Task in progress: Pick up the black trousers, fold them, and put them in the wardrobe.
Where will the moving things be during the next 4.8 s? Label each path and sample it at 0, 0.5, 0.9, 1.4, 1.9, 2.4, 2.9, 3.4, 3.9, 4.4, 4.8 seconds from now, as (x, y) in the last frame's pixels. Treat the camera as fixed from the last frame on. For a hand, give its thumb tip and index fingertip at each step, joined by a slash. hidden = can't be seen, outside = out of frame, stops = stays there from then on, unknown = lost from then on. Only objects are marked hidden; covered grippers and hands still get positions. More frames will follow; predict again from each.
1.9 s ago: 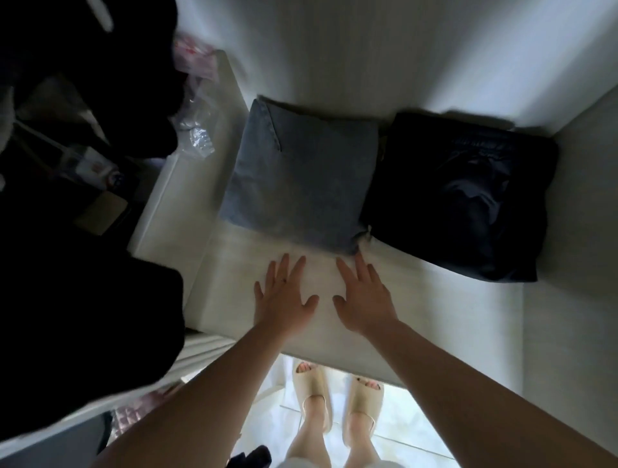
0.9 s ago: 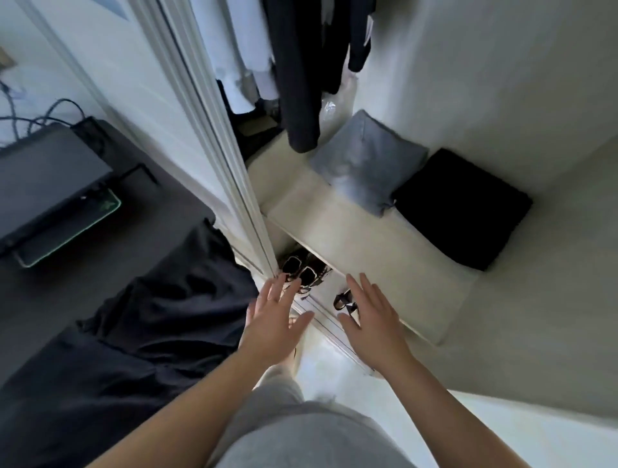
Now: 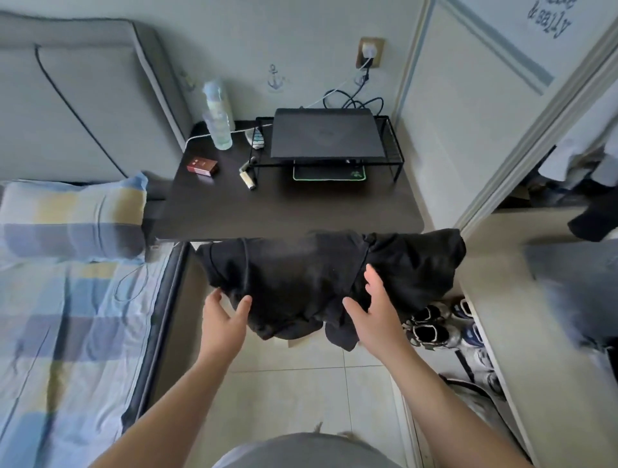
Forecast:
black trousers: (323, 280) (318, 280) (301, 290) (241, 297) outside hidden hidden outside outside outside outside
left hand: (247, 297)/(221, 291) (232, 265)/(224, 269) (194, 277)/(203, 285) (109, 189)/(138, 200) unknown
right hand: (346, 299)/(367, 264) (343, 276)/(362, 266) (316, 280)/(336, 269) (277, 248)/(268, 240) outside unknown

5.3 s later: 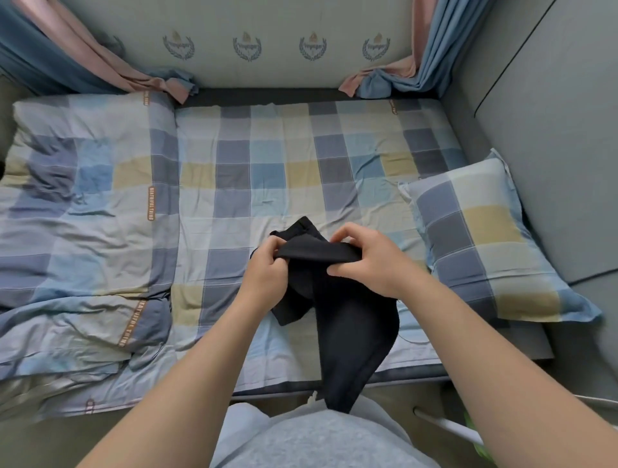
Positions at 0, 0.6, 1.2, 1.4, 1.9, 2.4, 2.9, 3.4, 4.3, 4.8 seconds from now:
black trousers: (343, 304) (371, 253) (314, 230) (322, 210) (322, 211) (331, 257) (347, 264) (335, 277) (358, 280) (313, 266)
left hand: (280, 257)/(292, 257) (324, 277)/(319, 272) (304, 169)/(316, 180) (308, 145)/(320, 157) (301, 120)/(332, 138) (351, 206)/(345, 208) (333, 222)/(337, 226) (321, 172)/(325, 176) (347, 237)/(347, 222) (283, 193)/(281, 206)
right hand: (329, 270)/(329, 251) (398, 172)/(400, 175) (366, 196)/(365, 183) (332, 240)/(342, 212) (321, 247)/(324, 242) (371, 195)/(363, 193) (386, 192)/(387, 169) (334, 282)/(330, 271) (376, 201)/(365, 192) (348, 271)/(351, 258)

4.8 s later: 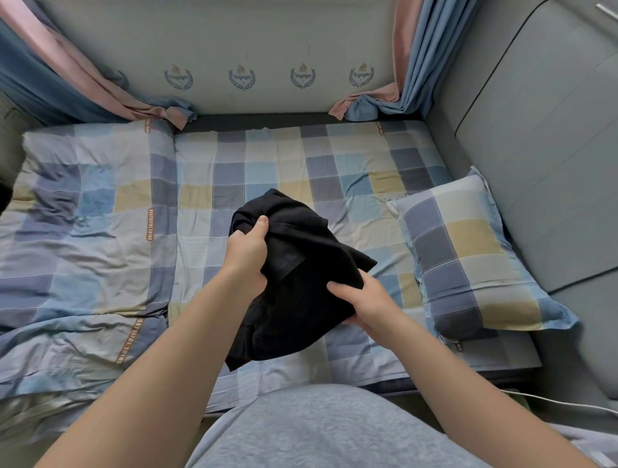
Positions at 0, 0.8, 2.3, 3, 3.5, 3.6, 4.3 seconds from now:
black trousers: (295, 280) (338, 292) (305, 303) (297, 314) (290, 305) (281, 291) (278, 79)
left hand: (266, 215)/(266, 227) (326, 263)/(317, 231) (219, 280)/(233, 271) (175, 331)/(174, 318) (189, 298)/(197, 294) (186, 275)/(195, 272) outside
right hand: (326, 284)/(330, 272) (347, 210)/(331, 208) (379, 268)/(367, 265) (425, 292)/(418, 271) (390, 273)/(384, 274) (384, 263)/(383, 260) outside

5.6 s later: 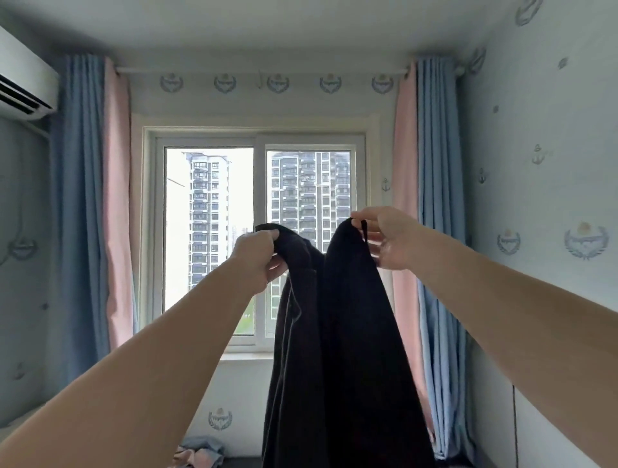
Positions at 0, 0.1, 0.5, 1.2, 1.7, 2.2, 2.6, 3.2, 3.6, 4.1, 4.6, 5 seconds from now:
black trousers: (338, 352) (327, 343) (315, 321) (285, 316) (229, 304) (135, 321) (8, 449) outside outside outside outside outside
left hand: (280, 238)/(280, 234) (286, 223)/(288, 219) (319, 238)/(308, 218) (217, 219)/(227, 214) (114, 195)/(126, 197) outside outside outside outside outside outside outside
right hand: (347, 219)/(350, 227) (344, 205)/(336, 216) (303, 185)/(294, 194) (290, 245)/(289, 253) (212, 185)/(218, 188) (46, 116)/(58, 125) outside outside outside outside outside outside

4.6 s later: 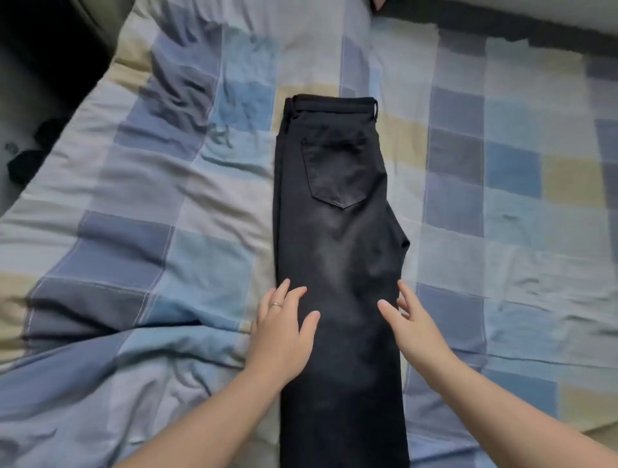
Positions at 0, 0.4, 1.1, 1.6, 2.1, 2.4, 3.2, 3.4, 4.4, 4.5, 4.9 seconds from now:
black trousers: (340, 285) (340, 285) (340, 354) (341, 394) (342, 422) (339, 449) outside outside outside outside outside
left hand: (313, 308)/(303, 284) outside outside outside outside outside unknown
right hand: (379, 300)/(396, 277) outside/(415, 441) outside outside outside outside unknown

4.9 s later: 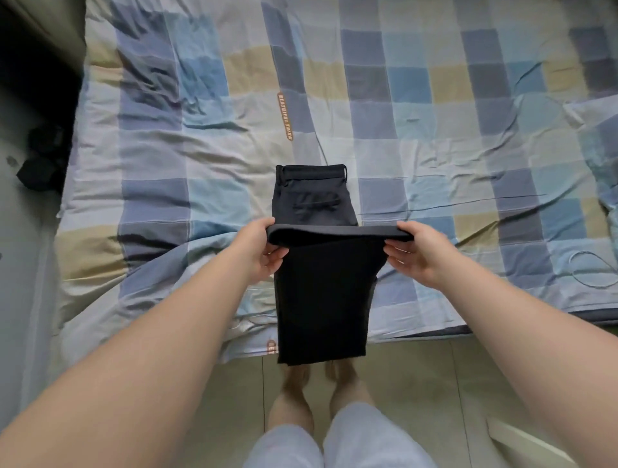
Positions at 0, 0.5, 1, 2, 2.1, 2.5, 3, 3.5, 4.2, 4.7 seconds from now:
black trousers: (323, 270) (321, 254) (321, 247) (321, 263) (322, 265) (330, 295) (336, 272) (337, 240) (326, 243) (329, 241)
left hand: (277, 222)/(281, 231) (287, 177)/(295, 187) (300, 229)/(302, 232) (296, 337)/(286, 342) (296, 343)/(293, 347) (310, 396)/(309, 399) (294, 326)/(304, 324) (311, 207)/(308, 210) (318, 240)/(311, 217) (318, 238)/(285, 211)
right hand: (395, 225)/(394, 229) (360, 176)/(354, 184) (349, 227)/(343, 231) (351, 330)/(353, 331) (355, 335)/(355, 336) (374, 380)/(375, 385) (389, 305)/(381, 307) (373, 218)/(367, 219) (333, 246)/(340, 225) (336, 244)/(356, 217)

